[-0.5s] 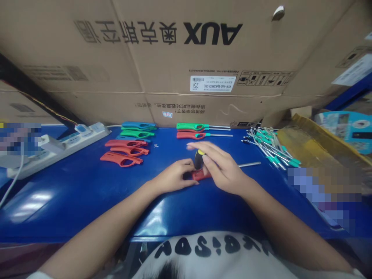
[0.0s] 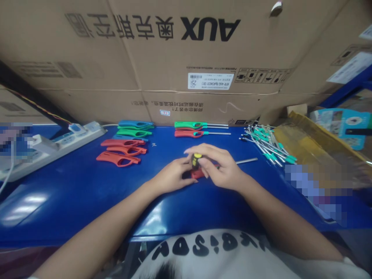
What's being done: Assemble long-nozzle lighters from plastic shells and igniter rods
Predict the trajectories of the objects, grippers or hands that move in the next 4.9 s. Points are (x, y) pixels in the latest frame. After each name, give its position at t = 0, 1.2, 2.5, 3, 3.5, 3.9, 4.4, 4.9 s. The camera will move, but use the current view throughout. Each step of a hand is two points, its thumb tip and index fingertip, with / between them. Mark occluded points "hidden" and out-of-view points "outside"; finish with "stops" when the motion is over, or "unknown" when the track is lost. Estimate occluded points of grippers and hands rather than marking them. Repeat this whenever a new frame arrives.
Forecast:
black screwdriver with yellow cap: (196, 161) (199, 158) (196, 160) (197, 157) (198, 158) (199, 160) (194, 161) (256, 141)
left hand: (196, 180)/(198, 174) (197, 178)/(196, 174) (196, 178)/(197, 172) (197, 178)/(198, 171) (197, 178)/(197, 173) (197, 178)/(197, 173) (196, 178)/(197, 172) (186, 175)/(192, 163)
right hand: (199, 160)/(186, 154) (200, 161)/(187, 154) (192, 165)/(186, 156) (194, 162)/(186, 146) (195, 162)/(185, 147) (191, 166)/(186, 150) (192, 168)/(183, 156) (242, 136)/(240, 140)

